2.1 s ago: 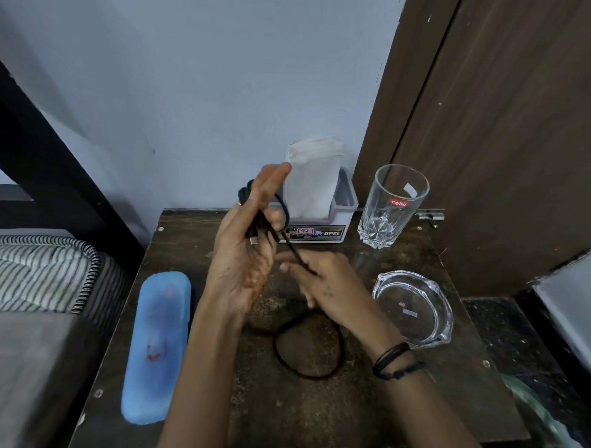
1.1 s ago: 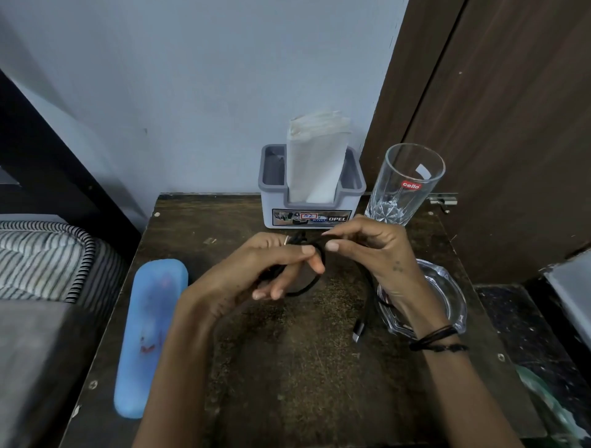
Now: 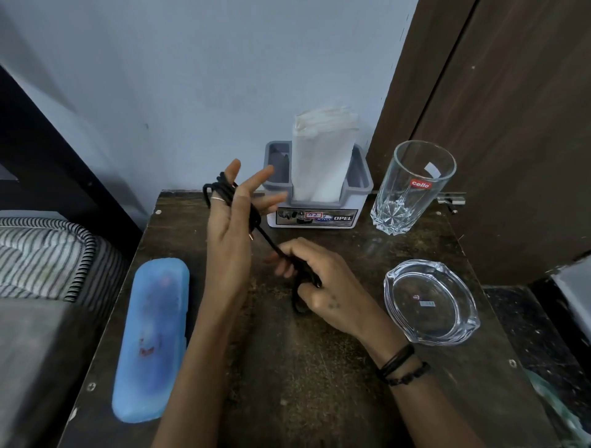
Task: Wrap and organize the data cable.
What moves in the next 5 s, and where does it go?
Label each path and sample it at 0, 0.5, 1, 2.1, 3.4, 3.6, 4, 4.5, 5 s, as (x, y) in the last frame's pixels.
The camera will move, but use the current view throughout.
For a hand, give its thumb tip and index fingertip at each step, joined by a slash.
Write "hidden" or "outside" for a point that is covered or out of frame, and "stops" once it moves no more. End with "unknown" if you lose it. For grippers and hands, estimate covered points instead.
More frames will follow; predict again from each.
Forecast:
black data cable: (254, 226) (273, 225) (256, 225) (262, 223) (256, 237) (287, 262) (283, 242) (216, 216) (271, 213)
left hand: (241, 184)/(246, 160) (283, 212)/(273, 236) (257, 201)/(243, 232) (263, 217)/(252, 239) (256, 204)/(240, 239) (285, 220)/(295, 258) (283, 218)/(312, 246) (219, 185)/(217, 163) (297, 215)/(282, 229)
right hand: (302, 289)/(267, 263) (301, 253)/(300, 239) (311, 247)/(302, 239) (317, 231)/(310, 204) (343, 224)/(351, 206) (359, 212)/(358, 195) (342, 220)/(321, 214) (256, 270)/(252, 281) (316, 238)/(286, 234)

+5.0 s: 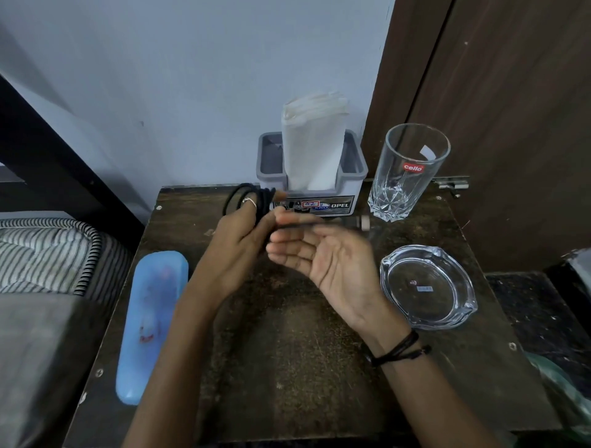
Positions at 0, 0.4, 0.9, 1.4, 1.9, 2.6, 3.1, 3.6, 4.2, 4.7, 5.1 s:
black data cable: (261, 203) (298, 251) (296, 250) (286, 239) (296, 234) (278, 230) (272, 224) (280, 227) (286, 235) (278, 243) (278, 248)
left hand: (286, 203)/(276, 219) (322, 257)/(317, 273) (297, 236)/(306, 231) (284, 226)/(281, 214) (279, 224)/(280, 218) (263, 221)/(260, 226) (257, 221)/(254, 215) (265, 212)/(257, 214) (284, 225)/(293, 231) (276, 233)/(289, 236) (273, 230)/(286, 235)
right hand: (306, 226)/(275, 223) (308, 216)/(298, 209) (310, 215)/(310, 209) (273, 240)/(305, 198) (303, 235)/(299, 218) (287, 232)/(308, 220) (269, 235)/(288, 214) (288, 235)/(289, 213) (282, 234)/(292, 204) (279, 254)/(268, 236) (268, 245)/(270, 232)

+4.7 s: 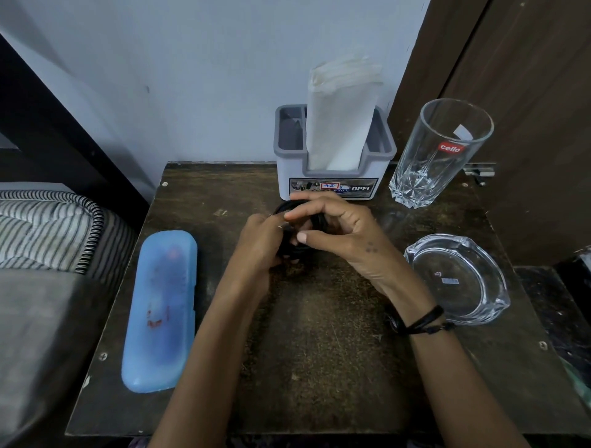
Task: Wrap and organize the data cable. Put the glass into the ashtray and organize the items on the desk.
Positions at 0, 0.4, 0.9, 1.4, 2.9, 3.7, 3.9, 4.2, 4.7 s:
black data cable: (295, 227) (295, 232) (308, 222) (303, 228) (297, 203) (295, 231) (283, 234) (262, 223) (236, 217)
left hand: (292, 215)/(307, 219) (288, 213)/(304, 219) (311, 200)/(318, 201) (320, 232)/(326, 208) (294, 183)/(290, 189) (288, 192)/(286, 210) (280, 225)/(268, 196) (257, 222)/(250, 191) (299, 188)/(303, 184)
right hand: (296, 238)/(286, 218) (285, 229)/(288, 215) (327, 185)/(320, 189) (331, 188)/(322, 197) (298, 210)/(309, 182) (294, 211)/(306, 196) (291, 214)/(298, 216) (279, 213)/(279, 200) (316, 194)/(308, 180)

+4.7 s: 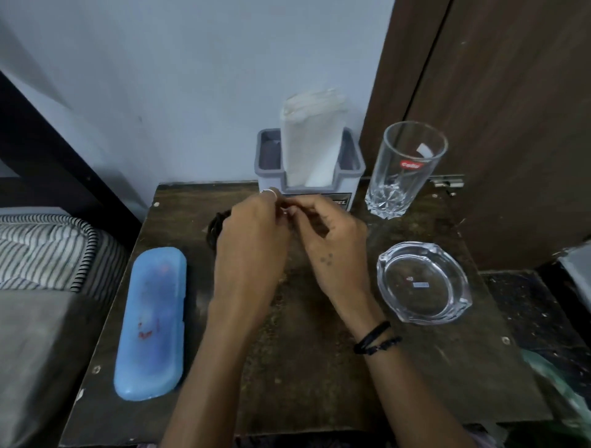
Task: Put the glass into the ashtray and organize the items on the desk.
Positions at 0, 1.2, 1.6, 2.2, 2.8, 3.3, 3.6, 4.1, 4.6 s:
clear drinking glass: (404, 170) (472, 157) (475, 231) (459, 251) (441, 249) (425, 204) (414, 169) (411, 159) (413, 158)
clear glass ashtray: (424, 283) (424, 283) (424, 283) (424, 283) (422, 288) (409, 240) (399, 202) (397, 193) (400, 192)
left hand: (278, 204)/(283, 200) (483, 179)/(452, 120) (482, 251)/(467, 200) (478, 273)/(436, 219) (426, 319)/(391, 267) (390, 255)/(385, 225) (380, 216)/(376, 191) (374, 202)/(374, 180) (302, 204)/(257, 187)
right hand: (294, 209)/(286, 197) (441, 197)/(489, 144) (449, 269)/(487, 216) (432, 284)/(475, 230) (434, 310)/(457, 253) (413, 251)/(441, 215) (404, 211)/(433, 184) (406, 197)/(438, 177) (344, 207)/(361, 183)

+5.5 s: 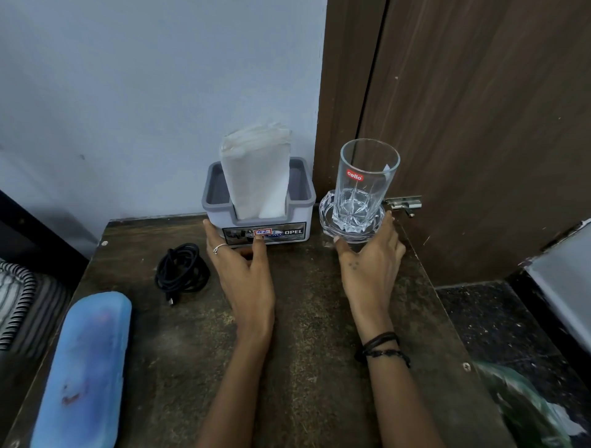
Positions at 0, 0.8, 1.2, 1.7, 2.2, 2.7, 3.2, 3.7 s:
black data cable: (182, 271) (182, 271) (182, 271) (184, 256) (182, 228) (165, 245) stops
grey tissue holder with tissues: (260, 200) (260, 201) (270, 200) stops
blue plastic case: (83, 374) (83, 374) (83, 374) (83, 374) (83, 374) (77, 382) (105, 284) (106, 269)
left hand: (262, 231)/(217, 208) (251, 248)/(211, 217) (258, 253)/(224, 218) (176, 265)/(173, 247) (188, 250)/(195, 236) (135, 259)/(153, 242) (98, 281)/(97, 255) (114, 265)/(100, 235)
right hand: (337, 236)/(389, 207) (298, 230)/(304, 204) (311, 232)/(320, 208) (196, 289)/(195, 262) (202, 264)/(201, 217) (120, 359)/(130, 315) (95, 311)/(128, 264) (110, 286)/(160, 235)

